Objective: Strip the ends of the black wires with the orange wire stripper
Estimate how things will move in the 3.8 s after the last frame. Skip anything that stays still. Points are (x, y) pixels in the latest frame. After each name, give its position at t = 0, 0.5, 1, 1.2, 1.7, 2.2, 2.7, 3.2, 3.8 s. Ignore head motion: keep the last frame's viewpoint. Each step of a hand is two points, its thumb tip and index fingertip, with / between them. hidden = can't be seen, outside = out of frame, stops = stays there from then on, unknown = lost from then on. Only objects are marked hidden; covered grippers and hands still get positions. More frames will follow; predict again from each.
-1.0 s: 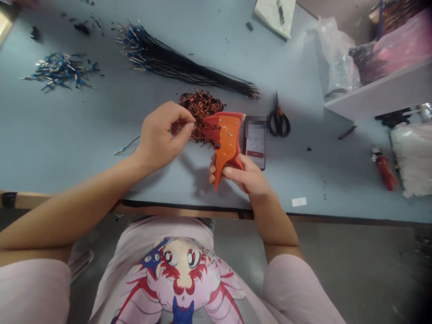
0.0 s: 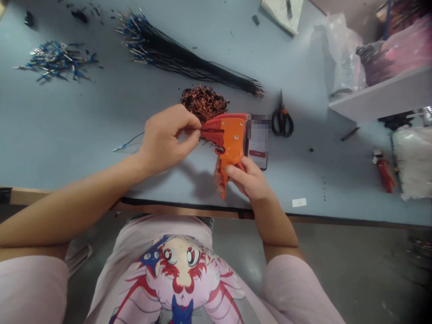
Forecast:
black wire with blue connector: (140, 135) (141, 141) (141, 130) (140, 130) (141, 131) (140, 146) stops
right hand: (225, 166)/(220, 169) (227, 164)/(223, 171) (233, 168)/(219, 167) (231, 170)/(218, 168) (229, 168)/(218, 170) (229, 166)/(218, 169) (234, 166)/(220, 164) (229, 168)/(218, 169) (226, 167)/(219, 170)

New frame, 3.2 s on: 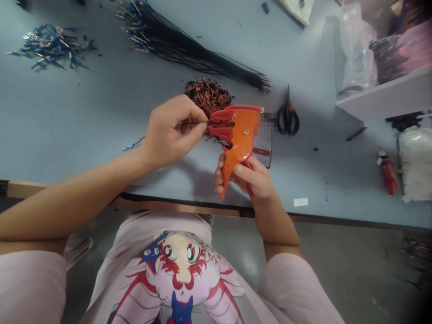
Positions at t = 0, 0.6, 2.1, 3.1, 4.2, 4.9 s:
orange wire stripper: (240, 142) (239, 143) (195, 167) stops
black wire with blue connector: (142, 139) (142, 139) (137, 119) (139, 116) (182, 88) (157, 134)
left hand: (203, 123)/(203, 130) (200, 124)/(201, 131) (198, 118)/(200, 125) (201, 127)/(195, 131) (185, 93)/(176, 97) (207, 149)/(204, 152)
right hand: (233, 166)/(222, 167) (230, 164)/(222, 168) (197, 178)/(201, 160) (225, 156)/(222, 160) (233, 154)/(231, 157) (220, 156)/(216, 156)

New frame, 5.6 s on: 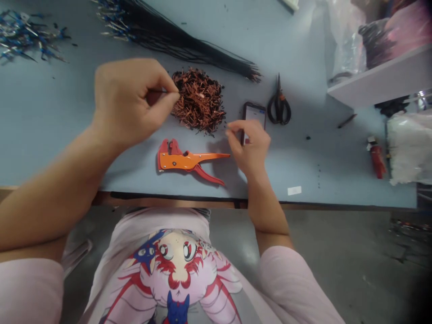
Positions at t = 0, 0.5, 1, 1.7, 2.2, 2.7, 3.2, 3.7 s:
orange wire stripper: (187, 162) (186, 161) (238, 114) (225, 134) (220, 141) (222, 140) (225, 128) (207, 145)
black wire with blue connector: (162, 91) (93, 99) (168, 59) (126, 153) (130, 153) (134, 154) hidden hidden
left hand: (170, 90)/(167, 92) (169, 85)/(169, 90) (164, 74)/(165, 73) (206, 135)/(209, 135) (204, 140)/(215, 138) (205, 140)/(213, 140) (195, 129)/(201, 128) (177, 110)/(175, 103)
right hand: (233, 129)/(229, 127) (196, 181)/(199, 153) (236, 143)/(221, 131) (230, 139)/(205, 158) (233, 134)/(209, 163) (232, 130)/(214, 162) (243, 119)/(211, 148) (215, 158)/(201, 163)

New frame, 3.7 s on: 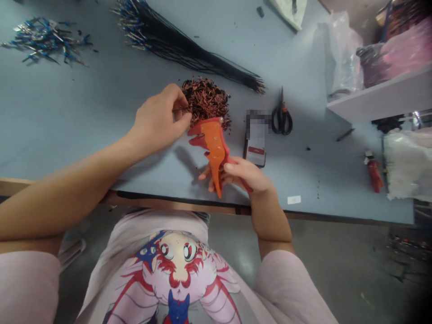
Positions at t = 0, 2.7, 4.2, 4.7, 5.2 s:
orange wire stripper: (216, 151) (259, 129) (179, 154) (216, 144) (198, 158)
black wire with blue connector: hidden (77, 83) (129, 100) (177, 141) hidden
right hand: (221, 164)/(206, 168) (243, 132)/(236, 130) (173, 171)/(180, 153) (203, 161)/(211, 143) (201, 165)/(204, 147)

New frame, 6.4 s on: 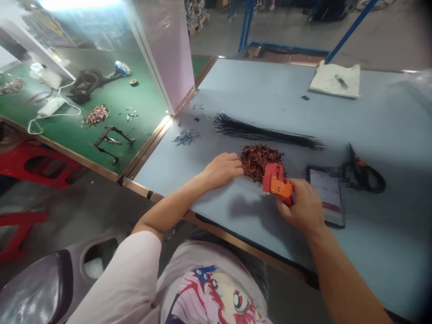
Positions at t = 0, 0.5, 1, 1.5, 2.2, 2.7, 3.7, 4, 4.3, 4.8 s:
orange wire stripper: (281, 187) (255, 199) (253, 204) (256, 202) (284, 182) (286, 184) (286, 189) stops
black wire with blue connector: hidden hidden (219, 169) (214, 169) (213, 163) (220, 162) (224, 162) (225, 162) stops
left hand: (238, 169)/(237, 175) (234, 174)/(244, 168) (251, 192)/(255, 191) (249, 185)/(249, 184) (249, 161)/(250, 164) (252, 163)/(254, 165) (256, 169)/(257, 171) (257, 170)/(259, 172) (258, 170)/(259, 173) (258, 172)/(257, 177)
right hand: (279, 193)/(280, 182) (260, 204)/(257, 191) (260, 207)/(256, 193) (263, 206)/(259, 193) (274, 193)/(266, 188) (280, 195)/(264, 192) (277, 205)/(266, 202) (277, 204)/(267, 204) (277, 200)/(271, 207) (279, 199)/(282, 215)

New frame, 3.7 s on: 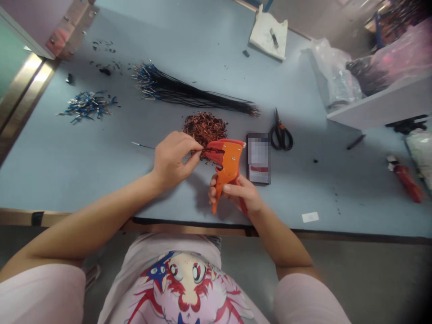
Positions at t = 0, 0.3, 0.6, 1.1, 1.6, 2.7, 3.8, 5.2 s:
orange wire stripper: (229, 167) (230, 168) (231, 169) (231, 168) (239, 160) (230, 164) (234, 165) (229, 165)
left hand: (199, 149)/(200, 152) (200, 150)/(202, 153) (201, 150)/(202, 153) (201, 153)/(201, 158) (197, 148)/(197, 154) (197, 148)/(198, 153) (201, 153)/(202, 155) (191, 141)/(196, 143)
right hand: (222, 187)/(212, 184) (222, 187)/(214, 186) (222, 183)/(217, 188) (223, 182)/(227, 194) (234, 185)/(223, 172) (225, 181)/(214, 173) (229, 178)/(221, 180) (231, 199)/(217, 171)

